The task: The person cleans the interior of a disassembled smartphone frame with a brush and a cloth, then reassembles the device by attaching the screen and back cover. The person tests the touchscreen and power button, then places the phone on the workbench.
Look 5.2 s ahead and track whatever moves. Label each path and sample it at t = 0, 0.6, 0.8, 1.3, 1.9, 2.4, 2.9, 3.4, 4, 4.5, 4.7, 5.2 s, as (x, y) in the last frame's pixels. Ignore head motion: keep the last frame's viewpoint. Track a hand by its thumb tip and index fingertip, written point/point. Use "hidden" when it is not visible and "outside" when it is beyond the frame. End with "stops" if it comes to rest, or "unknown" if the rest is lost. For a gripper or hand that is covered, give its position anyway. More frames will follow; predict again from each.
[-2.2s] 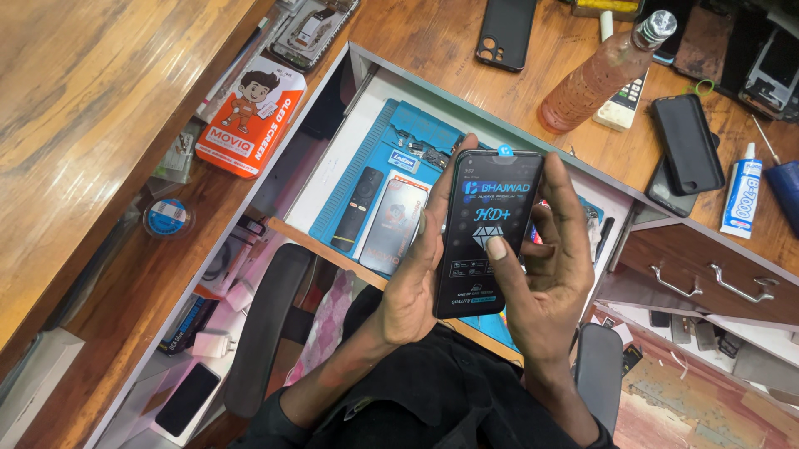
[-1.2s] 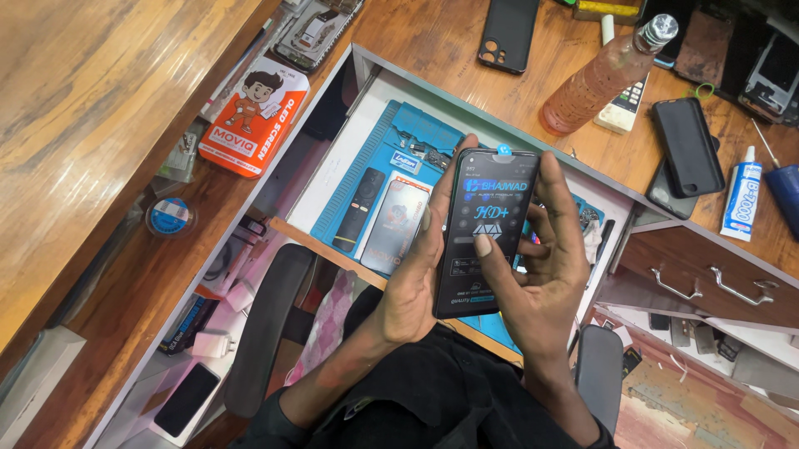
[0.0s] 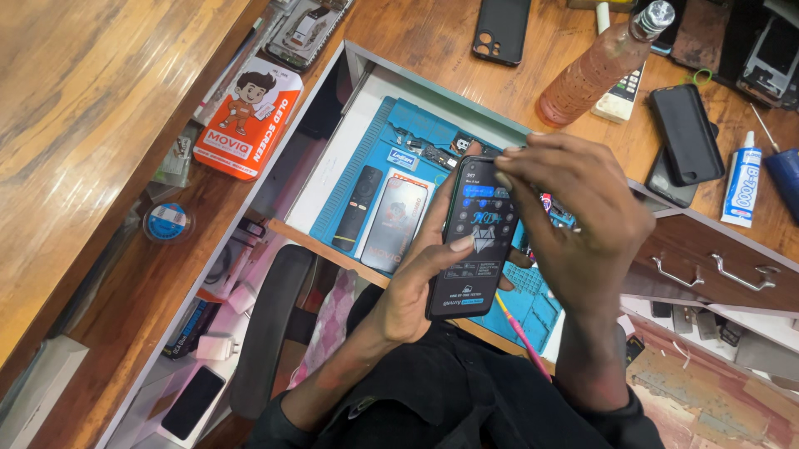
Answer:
black smartphone with exposed battery: (474, 237) (470, 224) (471, 225) (476, 231) (476, 232) (477, 234) (477, 236) (468, 230) (463, 230) (457, 224) (455, 230) (444, 224)
pink and yellow toothbrush: (524, 339) (524, 339) (524, 339) (524, 339) (524, 339) (524, 339) (524, 339) (524, 339) (524, 339) (524, 339) (524, 339) (522, 312)
left hand: (467, 239)/(469, 157) (440, 299)/(437, 137) (459, 299)/(433, 129) (491, 298)/(429, 139) (487, 298)/(431, 134) (468, 307)/(438, 131) (465, 308)/(444, 135) (461, 259)/(442, 129) (435, 224)/(440, 130) (425, 207)/(423, 133) (427, 201)/(435, 135) (393, 181)/(458, 153)
right hand: (503, 173)/(507, 162) (482, 267)/(484, 263) (490, 298)/(492, 299) (484, 314)/(510, 337) (487, 321)/(520, 326) (573, 393)/(512, 292) (595, 336)/(517, 228) (588, 327)/(520, 246) (529, 318)/(488, 240) (544, 233)/(528, 204) (501, 280)/(519, 255) (484, 281)/(503, 259)

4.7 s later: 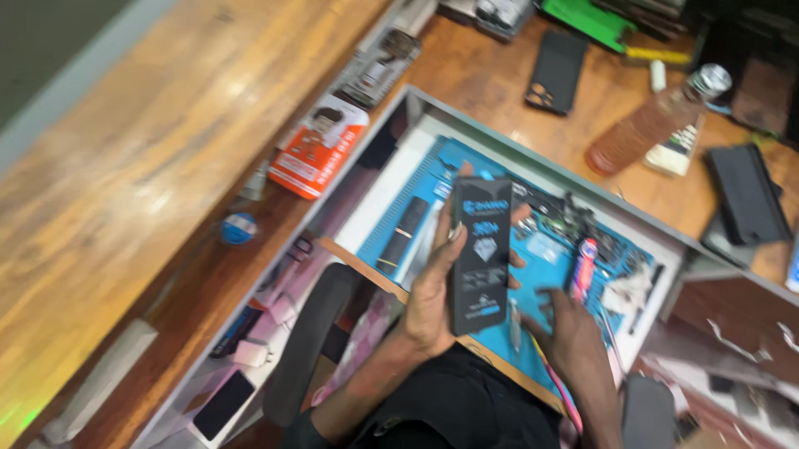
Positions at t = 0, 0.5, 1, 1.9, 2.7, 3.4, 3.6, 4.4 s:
black smartphone with exposed battery: (481, 256) (470, 250) (477, 263) (511, 287) (526, 304) (428, 253) (441, 265) (360, 263)
pink and yellow toothbrush: (553, 374) (543, 340) (537, 318) (593, 303) (664, 288) (639, 296) stops
small precision screwdriver: hidden hidden hidden (579, 311) (662, 302) (553, 334) (612, 338) (650, 345)
left hand: (457, 226)/(466, 170) (426, 208)/(486, 187) (442, 225)/(485, 198) (522, 271)/(509, 247) (543, 290)/(525, 267) (430, 232)/(424, 222) (445, 242)/(439, 230) (345, 235)/(360, 236)
right hand: (522, 313)/(540, 289) (505, 313)/(524, 293) (518, 308)/(530, 295) (556, 317)/(585, 313) (639, 287)/(656, 302) (537, 325)/(540, 320) (599, 323)/(603, 323) (649, 324)/(628, 319)

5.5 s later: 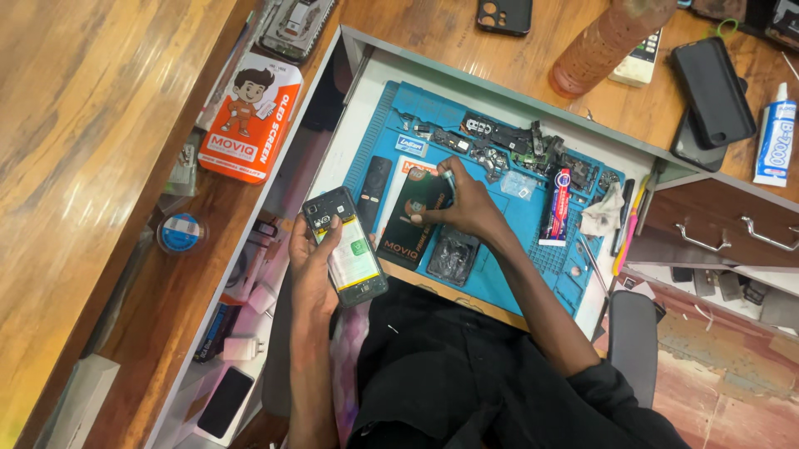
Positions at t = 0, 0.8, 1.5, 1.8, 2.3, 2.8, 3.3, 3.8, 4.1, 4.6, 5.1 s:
black smartphone with exposed battery: (346, 246) (359, 237) (351, 236) (357, 234) (426, 225) (508, 234) (525, 244) (536, 236) (526, 237) stops
black MOVIQ phone screen: (413, 217) (452, 116) stops
white and orange MOVIQ pack: (404, 210) (404, 210) (404, 210) (412, 210) (522, 226) (514, 245) (521, 239) stops
small precision screwdriver: (447, 183) hidden hidden hidden (582, 199) (554, 219) (568, 235) (556, 250) (557, 248) (560, 239) (486, 207)
grey inner phone back frame: (454, 249) (454, 249) (454, 249) (454, 249) (454, 249) (454, 249) (454, 249) (454, 249) (454, 249) (466, 231) (464, 230)
left hand: (338, 219)/(332, 207) (353, 215)/(344, 201) (350, 213)/(335, 199) (356, 213)/(342, 198) (420, 214)/(418, 187) (473, 210)/(491, 187) (528, 229)/(514, 215) (518, 237)/(515, 203) (501, 226)/(493, 188) (469, 266)/(453, 212) (472, 270)/(450, 220)
right hand: (417, 222)/(441, 177) (465, 118)/(472, 125) (468, 131)/(499, 134) (419, 213)/(445, 169) (542, 206)/(557, 177) (523, 225)/(549, 191) (547, 229)/(560, 211) (531, 248)/(545, 233) (533, 245)/(548, 230) (537, 233)/(547, 222) (472, 217)/(481, 195)

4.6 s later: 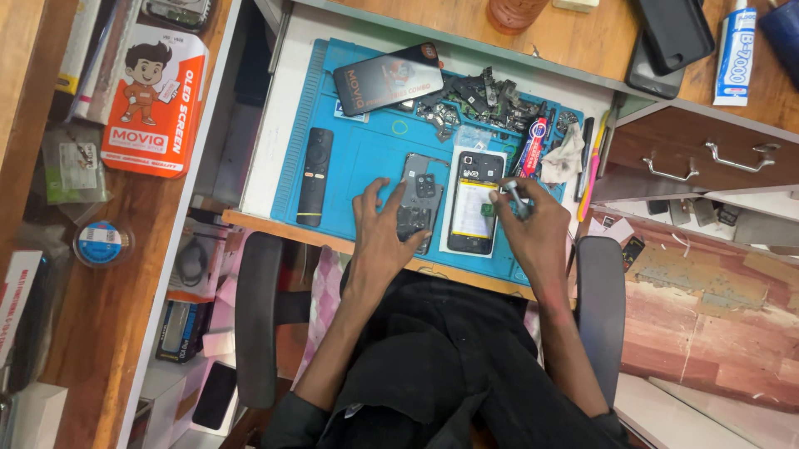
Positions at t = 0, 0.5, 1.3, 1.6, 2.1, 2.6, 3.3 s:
small precision screwdriver: (517, 200) (438, 175) (441, 155) (471, 152) (436, 158) (424, 170) (433, 164)
grey inner phone back frame: (421, 202) (417, 202) (416, 199) (402, 191) (393, 187) stops
left hand: (427, 239)/(403, 184) (431, 243)/(402, 193) (437, 243)/(400, 190) (418, 233)/(385, 185) (414, 233)/(378, 188) (418, 235)/(378, 189) (408, 233)/(380, 191)
right hand: (492, 197)/(502, 183) (424, 187)/(430, 162) (427, 159)/(432, 142) (466, 155)/(500, 109) (427, 166)/(445, 126) (414, 181)/(432, 140) (423, 175)/(440, 138)

